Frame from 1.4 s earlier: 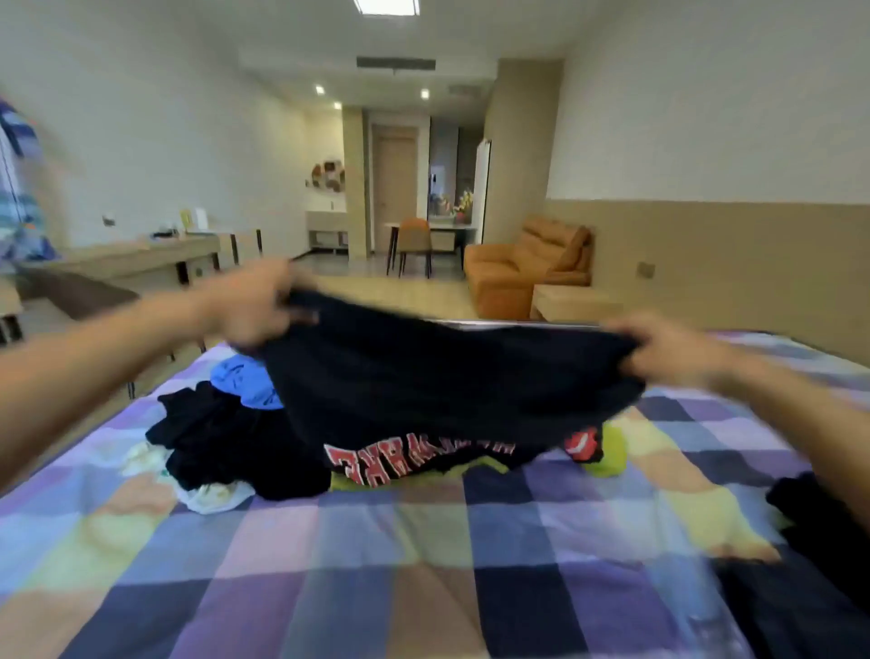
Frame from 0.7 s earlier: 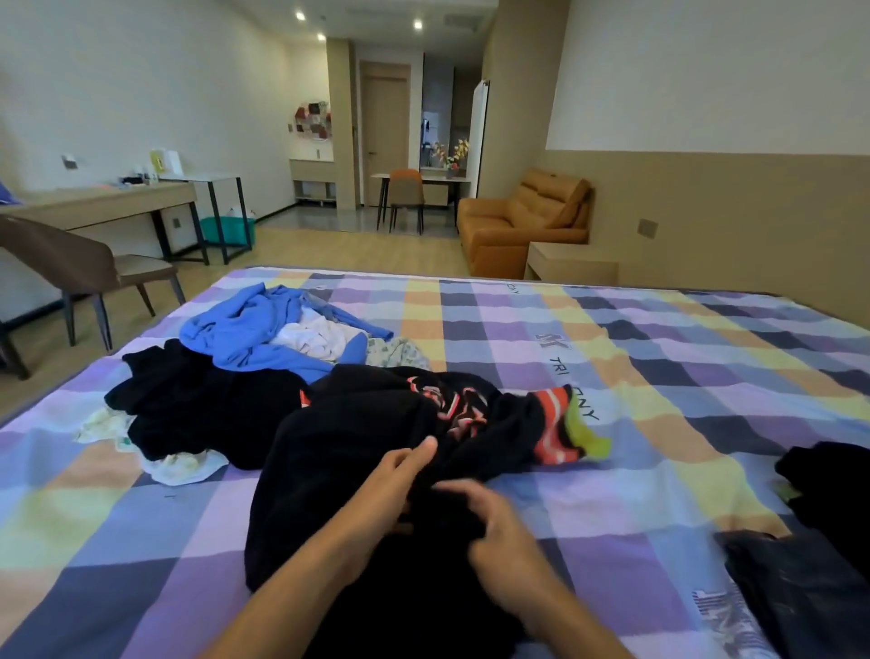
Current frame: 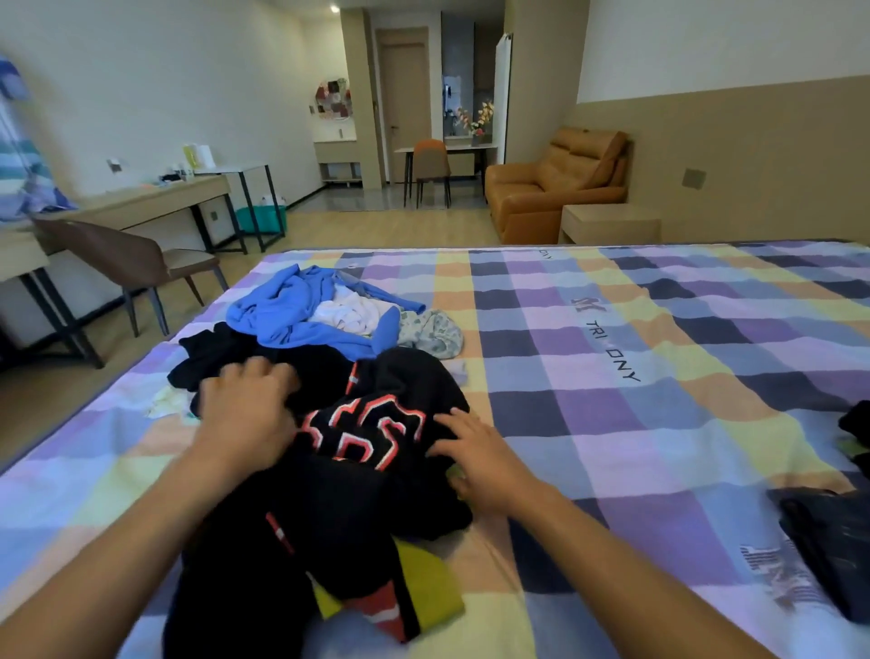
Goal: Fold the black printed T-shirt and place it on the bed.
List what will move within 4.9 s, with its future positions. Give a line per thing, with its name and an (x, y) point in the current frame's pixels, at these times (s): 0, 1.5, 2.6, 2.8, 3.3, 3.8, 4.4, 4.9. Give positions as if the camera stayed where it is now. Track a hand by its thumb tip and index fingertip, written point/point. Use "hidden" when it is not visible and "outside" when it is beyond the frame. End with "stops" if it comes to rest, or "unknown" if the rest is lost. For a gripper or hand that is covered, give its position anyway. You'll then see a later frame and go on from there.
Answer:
black printed T-shirt: (340, 482) (458, 195) (463, 381) (460, 261) outside (476, 113) (474, 456) (483, 450)
left hand: (287, 411)/(292, 391) outside (316, 266)/(300, 288) outside unknown
right hand: (455, 473)/(425, 448) outside (646, 227)/(646, 246) outside unknown

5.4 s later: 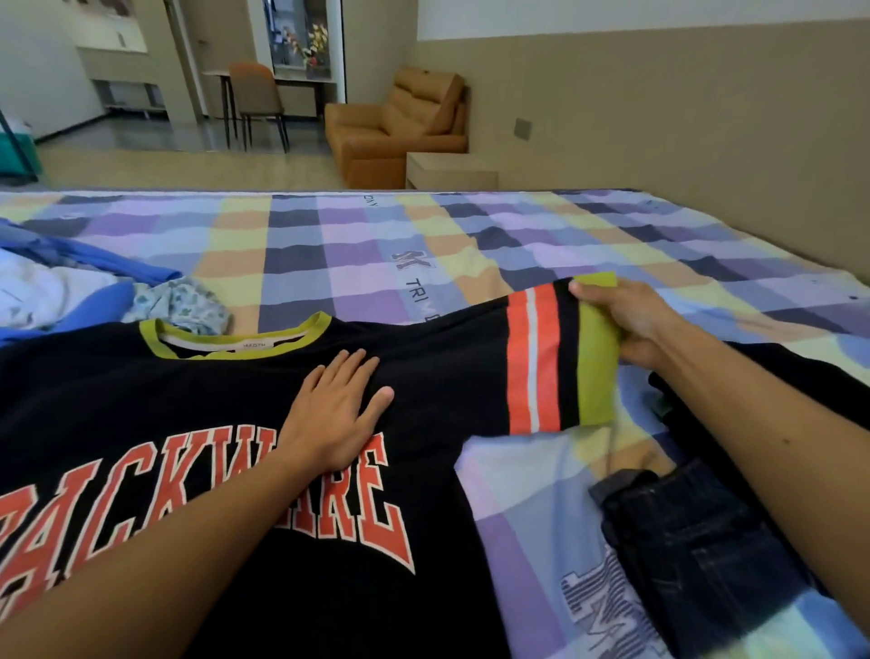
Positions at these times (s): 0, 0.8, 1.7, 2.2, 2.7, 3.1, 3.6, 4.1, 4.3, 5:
black printed T-shirt: (252, 510) (246, 511) (191, 594) (224, 574) (169, 586) (180, 558) (149, 573) (99, 635) (167, 622) (230, 571)
left hand: (386, 387)/(376, 355) (449, 390)/(436, 345) (257, 502)/(273, 445) (318, 445)/(287, 383) (22, 554)/(49, 477) outside outside outside (95, 415)/(113, 358) (129, 409)/(85, 327)
right hand: (564, 291)/(560, 293) (557, 398)/(577, 331) (326, 366)/(348, 332) (337, 423)/(368, 369) (194, 457)/(253, 397) outside outside (59, 351)/(111, 366) (232, 384)/(262, 353) (319, 378)/(327, 312)

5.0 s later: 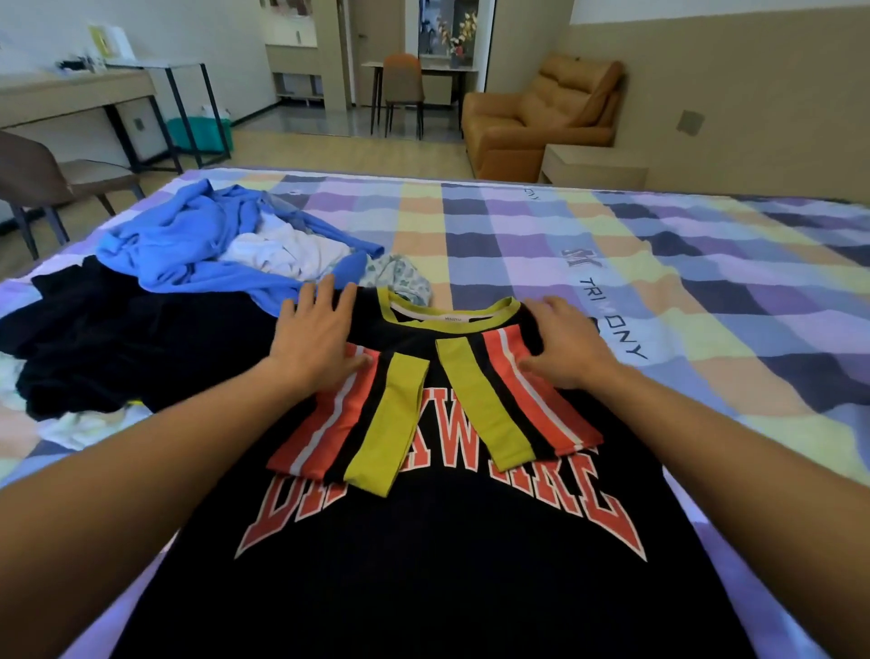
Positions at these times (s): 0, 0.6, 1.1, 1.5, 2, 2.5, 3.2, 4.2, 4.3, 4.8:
black printed T-shirt: (435, 503) (439, 465) (442, 476) (462, 619) outside (448, 626) (446, 620) (443, 561) (442, 570) (446, 583)
left hand: (370, 355)/(348, 286) (353, 274)/(331, 271) (339, 205)/(330, 195) (270, 352)/(280, 333) outside (308, 401)/(302, 411) (317, 394)/(314, 414) (385, 554)/(386, 450) (365, 572)/(370, 464) (342, 615)/(352, 511)
right hand: (518, 358)/(528, 299) (542, 284)/(542, 285) (557, 228)/(564, 208) (584, 389)/(591, 397) outside (591, 431)/(613, 442) (605, 425)/(626, 408) (527, 551)/(527, 454) (552, 590)/(542, 475) (573, 633)/(553, 501)

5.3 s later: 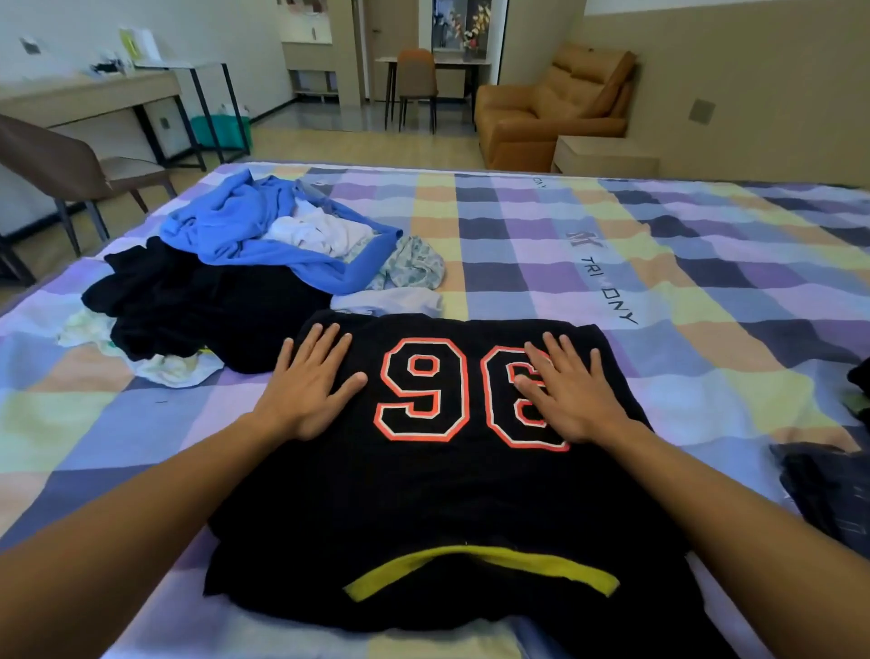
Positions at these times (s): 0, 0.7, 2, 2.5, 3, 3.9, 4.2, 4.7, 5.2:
black printed T-shirt: (455, 469) (458, 466) (469, 498) (464, 504) (352, 530) (300, 501) (306, 515) (304, 512) (281, 534)
left hand: (360, 374)/(348, 333) (321, 347)/(316, 332) (339, 404)/(335, 377) (487, 530)/(453, 438) (374, 402)/(404, 415) (329, 463)/(307, 430) (276, 439)/(290, 427) (300, 565)/(295, 510) (244, 489)/(223, 519)
right hand: (520, 376)/(530, 340) (587, 355)/(595, 344) (600, 439)/(630, 443) (619, 510)/(642, 451) (401, 441)/(394, 364) (317, 569)/(274, 551) (390, 473)/(365, 482) (388, 613)/(401, 605) (367, 611)/(426, 596)

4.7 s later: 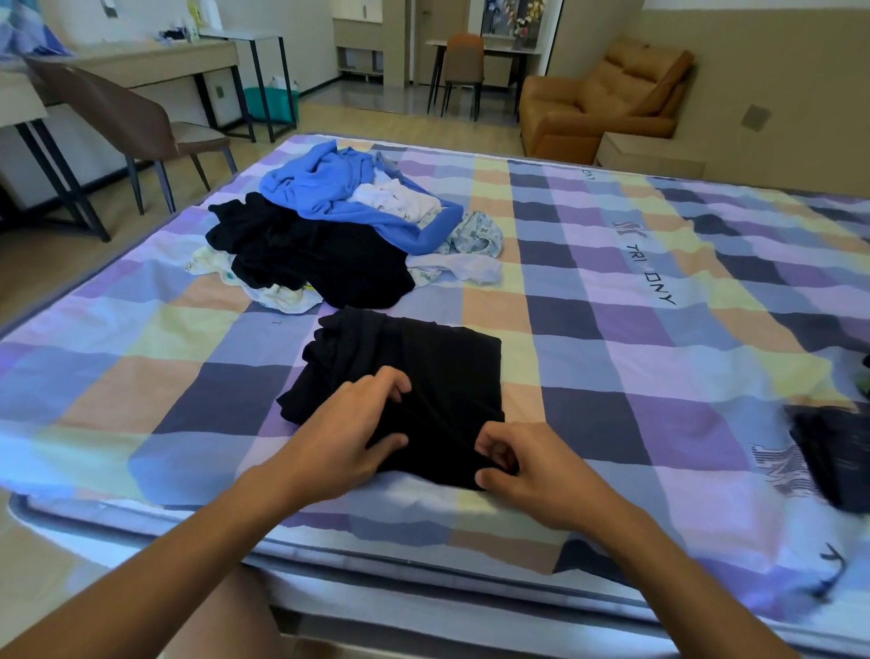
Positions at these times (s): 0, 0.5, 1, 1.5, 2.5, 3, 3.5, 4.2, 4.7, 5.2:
black printed T-shirt: (415, 398) (406, 405) (398, 393) (404, 400) (443, 393) outside outside outside hidden hidden
left hand: (409, 437)/(411, 393) (384, 368)/(359, 393) (309, 278)/(318, 291) (413, 383)/(417, 340) (387, 361)/(353, 302) (784, 367)/(759, 287) outside outside outside (461, 319)/(450, 299)
right hand: (473, 477)/(485, 469) (468, 461)/(506, 464) (472, 360)/(485, 379) (430, 358)/(437, 334) (484, 407)/(485, 356) outside outside outside outside (485, 307)/(487, 274)

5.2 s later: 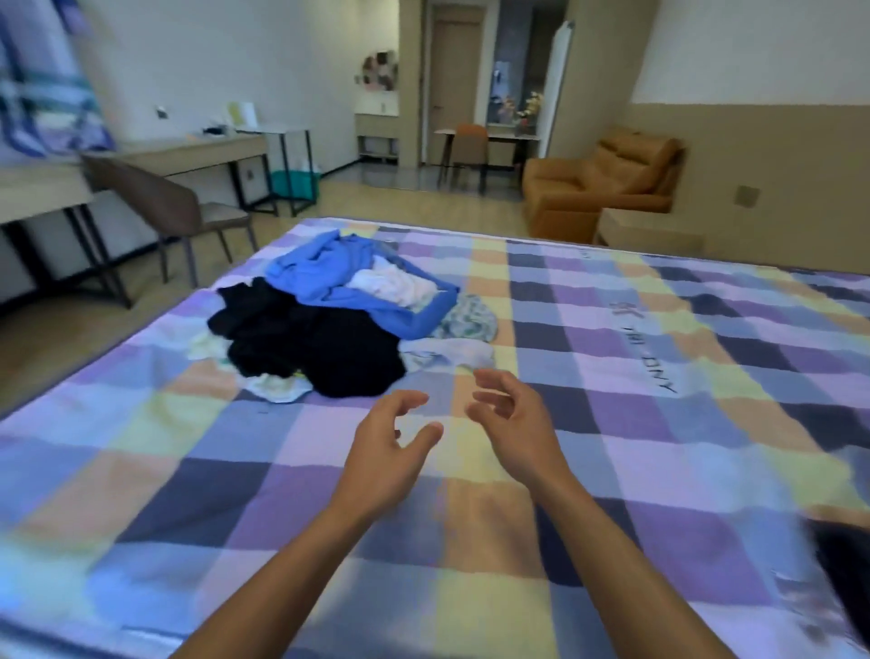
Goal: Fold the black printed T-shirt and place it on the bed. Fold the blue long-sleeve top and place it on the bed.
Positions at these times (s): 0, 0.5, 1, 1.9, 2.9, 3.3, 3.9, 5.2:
blue long-sleeve top: (330, 276) (330, 276) (352, 276) (425, 385) (449, 364) (521, 378) (476, 386) (469, 536)
left hand: (442, 423)/(432, 400) (321, 401)/(320, 387) (303, 396)/(302, 384) (411, 395)/(416, 388) (438, 252)/(405, 271) (558, 308)/(523, 289) (531, 287)/(512, 297) (457, 567)/(471, 499)
right hand: (468, 407)/(471, 373) (344, 401)/(351, 351) (347, 324)/(370, 314) (581, 386)/(564, 392) (585, 363)/(572, 381) (578, 201)/(566, 244) (599, 379)/(622, 371) (502, 531)/(504, 526)

